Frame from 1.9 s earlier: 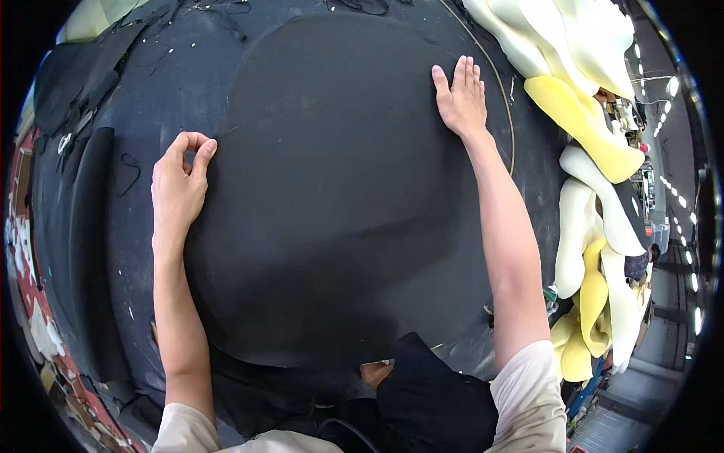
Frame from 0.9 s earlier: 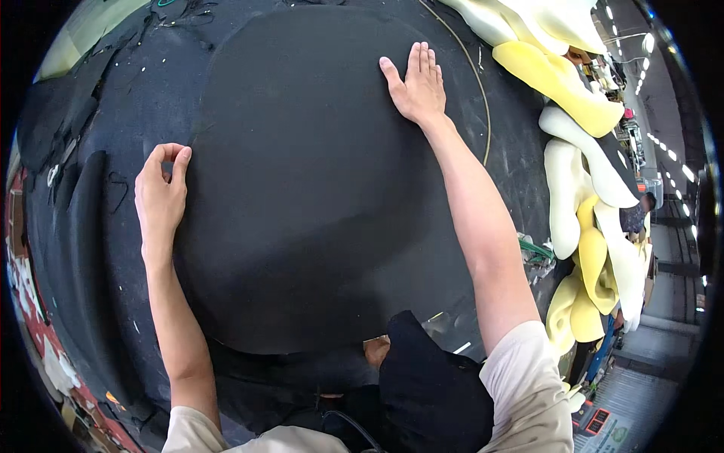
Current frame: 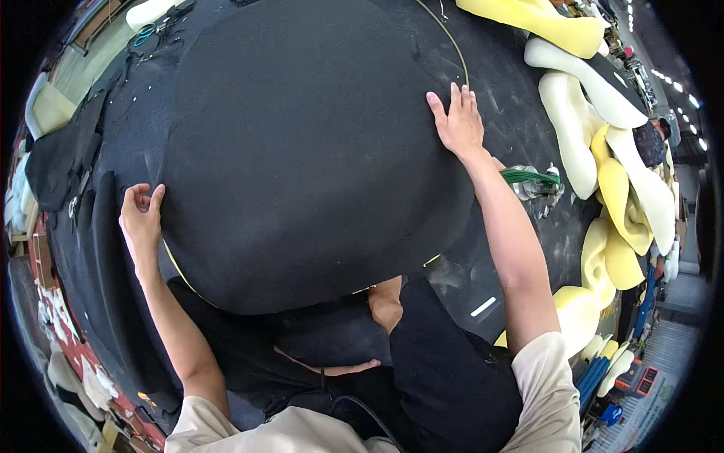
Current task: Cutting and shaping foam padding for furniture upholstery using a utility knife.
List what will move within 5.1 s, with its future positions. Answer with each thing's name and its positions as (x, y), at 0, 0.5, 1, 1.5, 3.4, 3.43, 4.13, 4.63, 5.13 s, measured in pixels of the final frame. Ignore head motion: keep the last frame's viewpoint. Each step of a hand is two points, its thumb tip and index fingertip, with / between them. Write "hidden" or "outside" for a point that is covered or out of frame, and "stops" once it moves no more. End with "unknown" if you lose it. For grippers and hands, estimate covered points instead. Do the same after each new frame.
yellow foam pad covered with black fabric: (317, 153) (308, 155) (309, 157) (310, 161) (300, 179) (299, 179) (301, 171) (305, 172) (298, 164)
left hand: (159, 185)/(147, 187) (167, 208)/(152, 211) (168, 211)/(165, 218) (161, 215)/(159, 219) (148, 248)/(149, 264) (149, 252)/(150, 266) (176, 259)/(172, 268) (179, 259)/(173, 268) (280, 238)/(242, 200)
right hand: (430, 96)/(458, 83) (467, 114)/(466, 113) (458, 116)/(471, 101) (455, 119)/(469, 108) (298, 133)/(290, 101) stops

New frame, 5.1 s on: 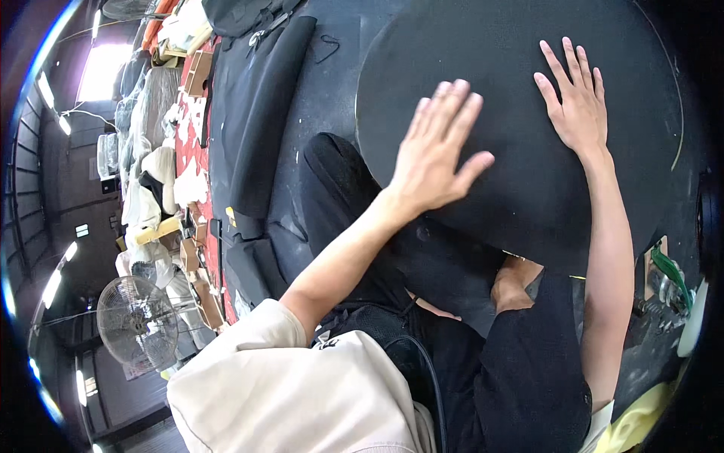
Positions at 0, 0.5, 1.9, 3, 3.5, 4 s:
left hand: (481, 153)/(466, 96) (385, 102)/(367, 68) (464, 111)/(453, 59) (470, 69)/(451, 24) (432, 19)/outside (401, 91)/(360, 58)

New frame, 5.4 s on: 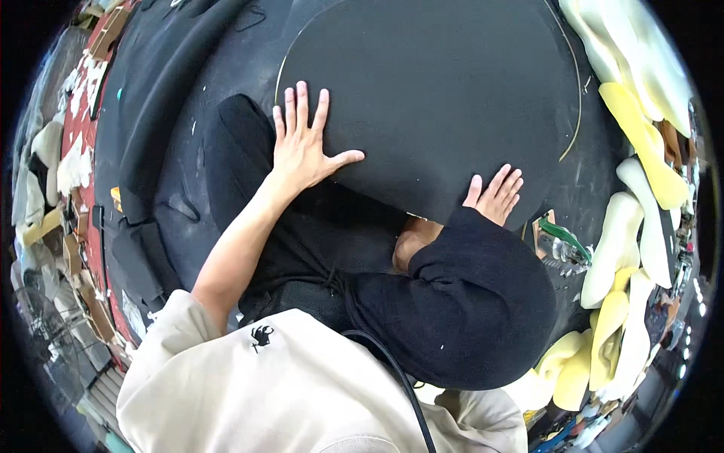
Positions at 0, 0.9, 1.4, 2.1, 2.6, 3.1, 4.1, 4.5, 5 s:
yellow foam pad covered with black fabric: (424, 96) (424, 96) (424, 96) (424, 96) (441, 83) (446, 71) (450, 83) (439, 65) (404, 58)
utility knife blade: hidden hidden (477, 318) (477, 318) hidden hidden hidden hidden (524, 74)
left hand: (360, 156)/(323, 90) (300, 129)/(287, 105) (282, 122)/(269, 99) (293, 60)/(269, 35) (324, 40)/(319, 38) (343, 114)/(318, 105) (369, 89)/(346, 83) (363, 72)/(339, 71) (323, 45)/(320, 43)
right hand: (479, 176)/(512, 164) (354, 197)/(338, 162) (452, 287)/(478, 279) (450, 302)/(453, 302) (487, 225)/(470, 222) (542, 191)/(522, 173) (480, 228)/(479, 234) (538, 235)/(539, 232) (550, 89)/(526, 57)

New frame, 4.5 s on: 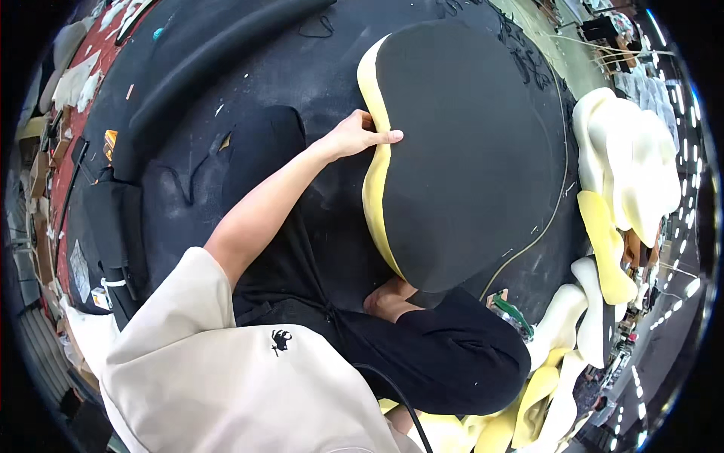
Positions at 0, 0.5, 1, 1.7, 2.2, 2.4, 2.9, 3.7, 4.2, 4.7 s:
yellow foam pad covered with black fabric: (464, 153) (456, 150) (442, 156) (446, 150) (451, 151) (451, 150) (448, 151) stops
utility knife blade: hidden (538, 201) (427, 137) (442, 92) (398, 101) (395, 111) (398, 119) (392, 119) stops
left hand: (406, 137)/(376, 121) (397, 107)/(388, 99) (423, 171)/(428, 172) (401, 135)/(394, 133) (399, 137)/(394, 139) (397, 134)/(394, 137) stops
right hand: (488, 308)/(490, 306) (549, 215)/(545, 192) (448, 162)/(434, 127) (448, 107)/(445, 111) (425, 114)/(422, 108) (422, 120)/(419, 115) (424, 134)/(419, 123) (418, 134)/(410, 120) stops

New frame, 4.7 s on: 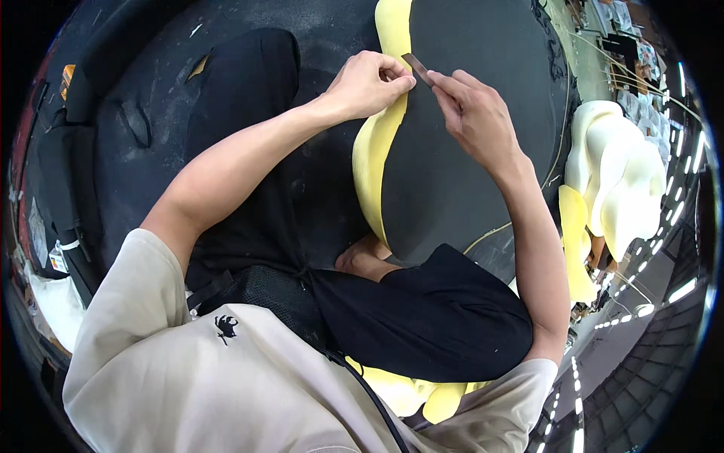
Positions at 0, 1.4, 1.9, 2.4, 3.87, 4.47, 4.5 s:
yellow foam pad covered with black fabric: (466, 119) (465, 126) (469, 137) (469, 142) (486, 99) (491, 40) (484, 34)
utility knife blade: (419, 69) (423, 94) (422, 122) (414, 139) (613, 161) (622, 163) (622, 158)
left hand: (411, 80)/(404, 83) (409, 79)/(402, 79) (404, 74)/(398, 72) (359, 12)/(358, 20) (369, 22)/(381, 28) outside outside
right hand: (440, 91)/(432, 75) (444, 110)/(436, 98) (437, 130)/(432, 119) (431, 150)/(424, 142) (618, 179)/(627, 158) (615, 198)/(628, 175) (617, 196)/(629, 173)

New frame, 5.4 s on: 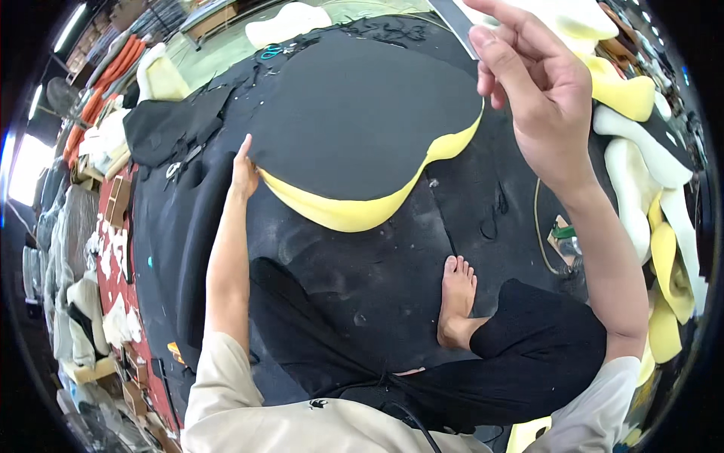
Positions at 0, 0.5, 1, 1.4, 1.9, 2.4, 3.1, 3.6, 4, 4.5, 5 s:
yellow foam pad covered with black fabric: (364, 127) (375, 151) (377, 179) (397, 198) (395, 203) (356, 201) (333, 227) (338, 216) (317, 214) (310, 215) (310, 214)
utility knife blade: (455, 23) (511, 42) outside (554, 33) (559, 39) (545, 33) (330, 144) (283, 197) (277, 205) (284, 209) (281, 211)
left hand: (251, 137)/(266, 138) (284, 197)/(270, 195) (300, 187)/(321, 193) (361, 249)/(368, 245) (351, 221)/(359, 220) (353, 240)/(361, 238) (278, 218)/(277, 219) (287, 216)/(290, 216) stops
right hand: (482, 37)/(465, 8) (534, 45)/(519, 18) (547, 42)/(524, 10) (588, 69)/(570, 47) (597, 78)/(579, 53) (584, 68)/(567, 43) (362, 156)/(352, 150) (298, 201)/(295, 198) (282, 206)/(281, 197) (288, 211)/(291, 203) (284, 210)/(288, 202)

